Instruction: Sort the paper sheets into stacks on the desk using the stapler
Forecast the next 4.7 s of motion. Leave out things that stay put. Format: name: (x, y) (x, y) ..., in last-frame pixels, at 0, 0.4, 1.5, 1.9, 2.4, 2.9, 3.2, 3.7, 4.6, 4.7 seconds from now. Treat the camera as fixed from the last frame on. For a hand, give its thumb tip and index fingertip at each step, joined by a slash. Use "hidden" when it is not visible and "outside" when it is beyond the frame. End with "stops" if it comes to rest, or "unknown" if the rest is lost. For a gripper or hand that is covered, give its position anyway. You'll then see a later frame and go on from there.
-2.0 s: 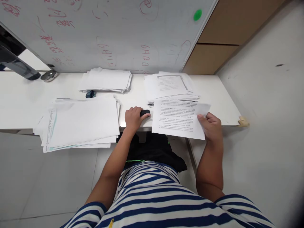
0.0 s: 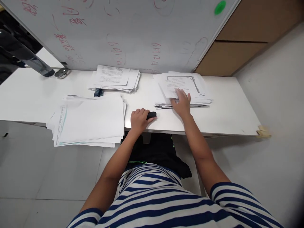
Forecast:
black stapler: (148, 116) (147, 115) (148, 115) (148, 116) (146, 113) (145, 114) (144, 116) (142, 118) stops
small printed sheets, one with a dark border: (183, 85) (181, 86) (184, 84) (188, 83) (200, 76) (179, 118) (171, 119) (173, 125) (169, 107) (175, 109)
left hand: (156, 118)/(149, 113) (156, 117)/(148, 113) (156, 117)/(148, 113) (156, 118)/(149, 113) (155, 115)/(148, 109) (158, 116)/(154, 116) (152, 113)/(147, 117) (162, 124)/(161, 115) (162, 112)/(162, 108) (164, 116)/(164, 113)
right hand: (172, 98)/(175, 89) (176, 100)/(175, 90) (173, 89)/(182, 83) (178, 87)/(183, 84) (197, 90)/(200, 83) (196, 115)/(189, 104) (199, 124)/(189, 110) (185, 113)/(188, 99) (178, 116)/(175, 112) (175, 117)/(173, 115)

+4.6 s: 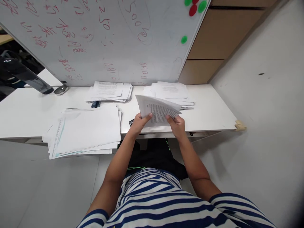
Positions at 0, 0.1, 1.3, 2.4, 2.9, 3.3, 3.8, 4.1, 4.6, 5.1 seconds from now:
black stapler: (135, 121) (135, 121) (138, 119) (142, 123) stops
small printed sheets, one with a dark border: (158, 111) (163, 112) (173, 121) (167, 133) (162, 131) (163, 130) (163, 129) (163, 130) (163, 129) (165, 127)
left hand: (152, 115)/(153, 112) (154, 119)/(155, 116) (153, 122)/(150, 116) (145, 125)/(143, 121) (149, 125)/(146, 118) (154, 112)/(150, 118) (153, 114)/(149, 119) (153, 114)/(149, 119) (148, 111)/(148, 115) (146, 121)/(142, 123)
right hand: (166, 117)/(164, 114) (164, 119)/(163, 118) (184, 132)/(184, 129) (181, 134)/(179, 131) (177, 130)/(175, 128) (179, 126)/(178, 125) (176, 123)/(175, 120) (176, 123)/(175, 120) (176, 122)/(174, 119) (181, 121)/(180, 120)

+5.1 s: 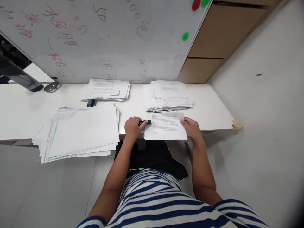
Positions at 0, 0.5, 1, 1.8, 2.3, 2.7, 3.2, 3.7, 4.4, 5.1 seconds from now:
small printed sheets, one with a dark border: (165, 126) (179, 128) (174, 127) (114, 87) (110, 88) stops
right hand: (182, 120)/(181, 119) (197, 123)/(197, 121) (191, 122)/(191, 121) (122, 80)/(125, 79) (158, 95)/(160, 88) (162, 98)/(164, 94) (166, 96)/(166, 93) (172, 95)/(174, 86) (168, 95)/(170, 92) (173, 92)/(170, 90)

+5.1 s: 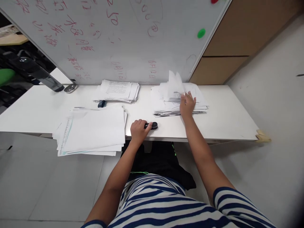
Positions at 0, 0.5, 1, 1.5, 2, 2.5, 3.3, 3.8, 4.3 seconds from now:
black stapler: (149, 126) (142, 127) (140, 131) stops
small white sheets with blank backs: (179, 87) (166, 122) (164, 129) (167, 127) (167, 132) (167, 132) (181, 127) (178, 127) (161, 117)
left hand: (151, 123)/(147, 125) (146, 120)/(146, 116) (153, 129)/(153, 127) (157, 133)/(156, 125) (154, 130)/(152, 131) (155, 132)/(154, 126) (169, 127)/(172, 121) (164, 127)/(165, 126) (159, 126)/(159, 123)
right hand: (183, 96)/(181, 94) (188, 121)/(179, 122) (190, 123)/(174, 121) (179, 128)/(175, 125) (179, 129)/(176, 128) (179, 129)/(176, 127) (179, 128)/(178, 125) (174, 128)/(173, 127) (178, 135)/(184, 127)

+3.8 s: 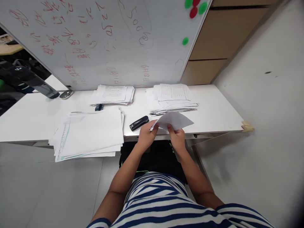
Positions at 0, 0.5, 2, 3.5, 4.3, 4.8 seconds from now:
black stapler: (139, 123) (139, 123) (142, 124) (144, 121) stops
small white sheets with blank backs: (172, 122) (156, 115) (162, 127) (163, 126) (162, 126) (167, 125)
left hand: (159, 124)/(160, 123) (154, 123)/(154, 121) (144, 124)/(141, 119) (148, 113)/(147, 115) (152, 124)/(152, 119) (150, 125)/(151, 122)
right hand: (168, 124)/(167, 123) (172, 129)/(177, 122) (174, 124)/(172, 122) (174, 122)/(172, 121) (174, 122)/(172, 121) (180, 122)/(179, 122)

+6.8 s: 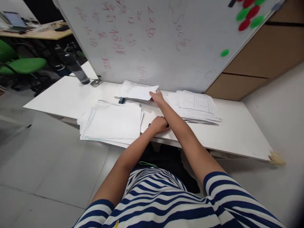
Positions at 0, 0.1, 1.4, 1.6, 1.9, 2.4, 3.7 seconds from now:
black stapler: (159, 125) (159, 126) (161, 122) (161, 122) (160, 120) stops
small sheets with a printed table: (196, 102) (196, 102) (197, 100) (198, 100) (196, 99) (191, 119) (176, 120)
left hand: (170, 127)/(168, 125) (170, 128)/(168, 126) (170, 123)/(167, 122) (170, 123)/(167, 122) (169, 120)/(167, 119) (161, 110)/(163, 110) (168, 126)/(166, 122)

